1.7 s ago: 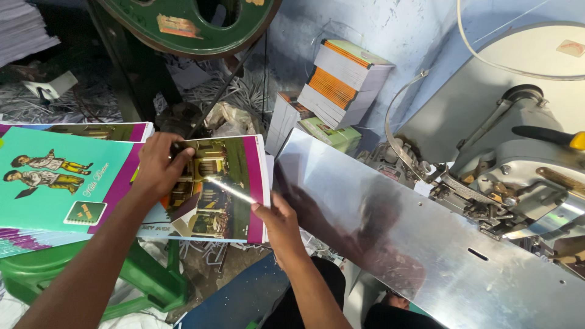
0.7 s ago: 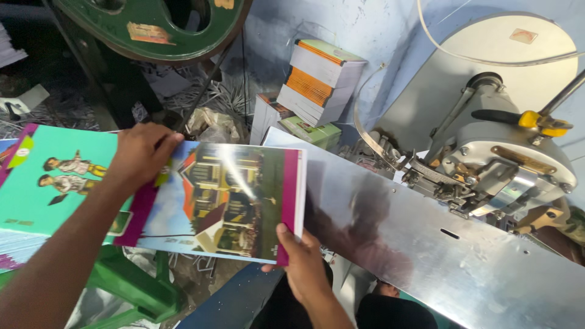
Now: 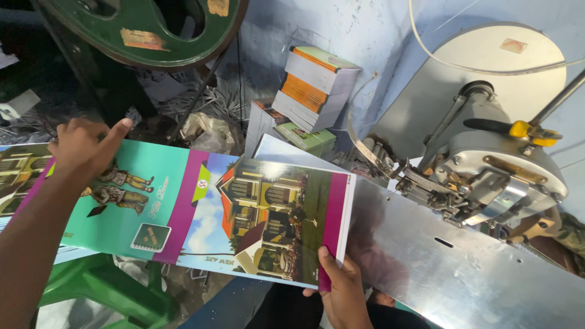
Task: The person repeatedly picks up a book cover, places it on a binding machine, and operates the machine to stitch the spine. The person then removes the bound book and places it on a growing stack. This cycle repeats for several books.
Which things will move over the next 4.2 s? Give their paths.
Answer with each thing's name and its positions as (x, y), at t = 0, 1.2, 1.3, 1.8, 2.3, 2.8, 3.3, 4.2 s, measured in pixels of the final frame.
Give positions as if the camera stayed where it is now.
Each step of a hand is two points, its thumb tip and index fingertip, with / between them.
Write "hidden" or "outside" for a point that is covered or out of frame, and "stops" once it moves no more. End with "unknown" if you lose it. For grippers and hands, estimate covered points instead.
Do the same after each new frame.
teal and blue booklet with purple bands: (183, 207) (213, 178) (219, 178) (231, 182) (235, 183) (243, 188) (245, 170) (262, 175)
left hand: (129, 127)/(112, 143) (33, 145)/(40, 132) (43, 137)/(42, 121) (75, 122)/(72, 111) (87, 115)/(84, 101) (106, 114)/(109, 100) (117, 95)/(121, 84) (175, 92)/(173, 84)
right hand: (326, 249)/(313, 245) (357, 244)/(347, 241) (362, 243)/(350, 241) (372, 266)/(373, 243) (386, 257)/(387, 248) (373, 265)/(369, 256) (376, 233)/(370, 226) (398, 211)/(396, 204)

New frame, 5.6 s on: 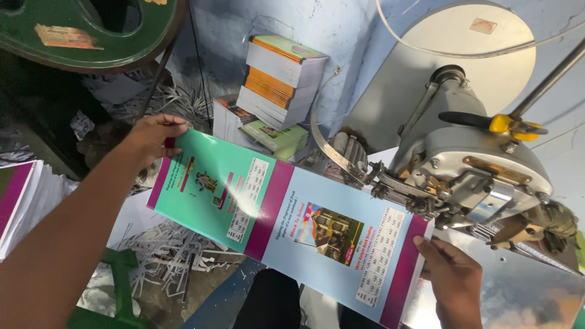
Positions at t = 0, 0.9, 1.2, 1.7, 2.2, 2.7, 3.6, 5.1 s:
teal and blue booklet with purple bands: (270, 210) (289, 216) (291, 215) (291, 215) (295, 217) (317, 225) (332, 231) (373, 249)
left hand: (183, 128)/(182, 125) (202, 132)/(207, 131) (204, 132)/(208, 131) (205, 131)/(208, 130) (207, 133)/(211, 132) (229, 141)/(230, 134) (241, 144)/(241, 137) (277, 160)/(276, 152)
right hand: (420, 242)/(418, 241) (433, 250)/(447, 221) (435, 252)/(450, 221) (436, 251)/(452, 220) (441, 254)/(457, 223) (465, 264)/(485, 236) (483, 269)/(501, 240) (449, 251)/(468, 226)

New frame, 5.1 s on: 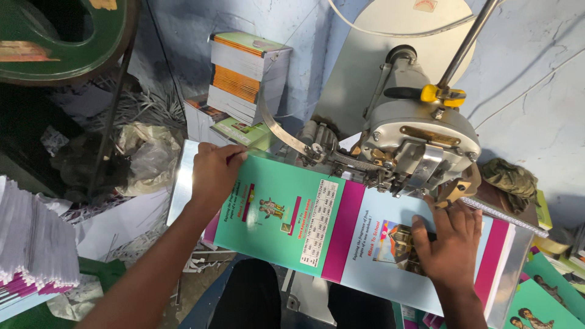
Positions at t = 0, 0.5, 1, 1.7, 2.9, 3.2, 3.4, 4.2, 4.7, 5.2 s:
teal and blue booklet with purple bands: (344, 230) (348, 235) (360, 237) (396, 248) (423, 254) (443, 261) (449, 263) (467, 267) (508, 272) (516, 276)
left hand: (244, 156)/(242, 148) (247, 158)/(245, 149) (253, 167)/(243, 156) (281, 188)/(280, 170) (301, 195)/(304, 178) (320, 201)/(324, 185) (326, 206)/(332, 189) (340, 210)/(348, 193) (371, 219)/(379, 199) (373, 231)/(381, 213)
right hand: (414, 223)/(429, 198) (422, 226)/(434, 201) (431, 221)/(455, 205) (413, 227)/(423, 195) (417, 222)/(448, 208) (403, 224)/(423, 198) (407, 225)/(429, 199) (420, 227)/(443, 204) (413, 234)/(437, 197) (422, 237)/(447, 206)

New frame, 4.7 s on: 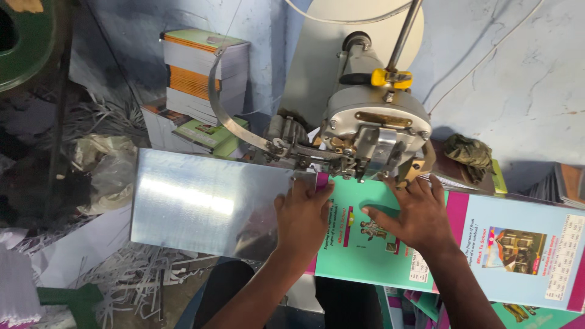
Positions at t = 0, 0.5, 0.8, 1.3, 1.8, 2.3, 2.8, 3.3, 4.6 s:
teal and blue booklet with purple bands: (452, 239) (464, 242) (469, 243) (484, 247) (511, 250) (528, 254) (579, 268) outside (568, 315)
left hand: (327, 205)/(333, 185) (330, 217)/(336, 199) (332, 217)/(338, 198) (336, 219)/(343, 198) (357, 224)/(363, 201) (380, 228)/(388, 203) (398, 245)/(401, 207) (387, 253)/(412, 219) (394, 260)/(412, 221)
right hand: (367, 215)/(387, 176) (378, 217)/(399, 185) (379, 217)/(401, 188) (403, 226)/(409, 180) (469, 242)/(446, 188) (489, 232)/(481, 208) outside outside (536, 309)/(551, 274)

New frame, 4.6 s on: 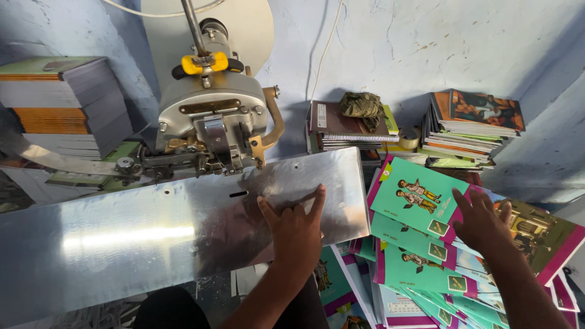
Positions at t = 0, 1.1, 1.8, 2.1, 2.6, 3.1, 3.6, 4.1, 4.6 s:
teal and blue booklet with purple bands: (468, 219) (395, 237) (395, 237) (395, 237) hidden hidden hidden hidden hidden
left hand: (318, 229)/(320, 188) (223, 240)/(212, 211) (126, 264)/(107, 238) (67, 284)/(47, 261) outside outside outside outside outside
right hand: (454, 223)/(456, 190) (271, 208)/(287, 167) (153, 238)/(138, 217) (105, 248)/(82, 221) (79, 252)/(62, 210) (77, 254)/(60, 213) (77, 252)/(58, 213) (76, 252)/(58, 212) (72, 262)/(64, 223)

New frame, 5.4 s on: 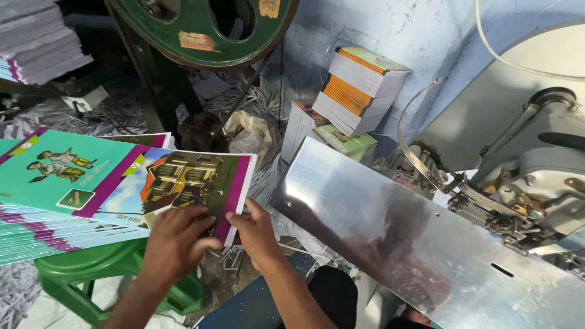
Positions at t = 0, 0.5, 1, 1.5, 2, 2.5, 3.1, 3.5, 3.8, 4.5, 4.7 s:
teal and blue booklet with purple bands: (112, 181) (144, 188) (166, 195) (187, 202) (211, 205) (265, 206) (298, 215) (304, 220) (302, 225) (310, 223) (301, 234)
left hand: (220, 243)/(210, 218) (220, 162)/(213, 140) (229, 163)/(223, 151) (226, 158)/(216, 150) (262, 160)/(255, 154) (227, 134)/(215, 143) (175, 134)/(156, 136) (129, 159)/(144, 161) (132, 148)/(141, 143) (157, 131)/(159, 126) (153, 126)/(156, 123)
right hand: (230, 216)/(229, 201) (251, 222)/(257, 202) (270, 224)/(269, 209) (267, 228)/(264, 227) (306, 240)/(300, 241) (365, 258)/(358, 252) (399, 283)/(394, 271) (417, 290)/(411, 272) (418, 292)/(414, 276) (435, 307)/(431, 293) (433, 314)/(436, 302)

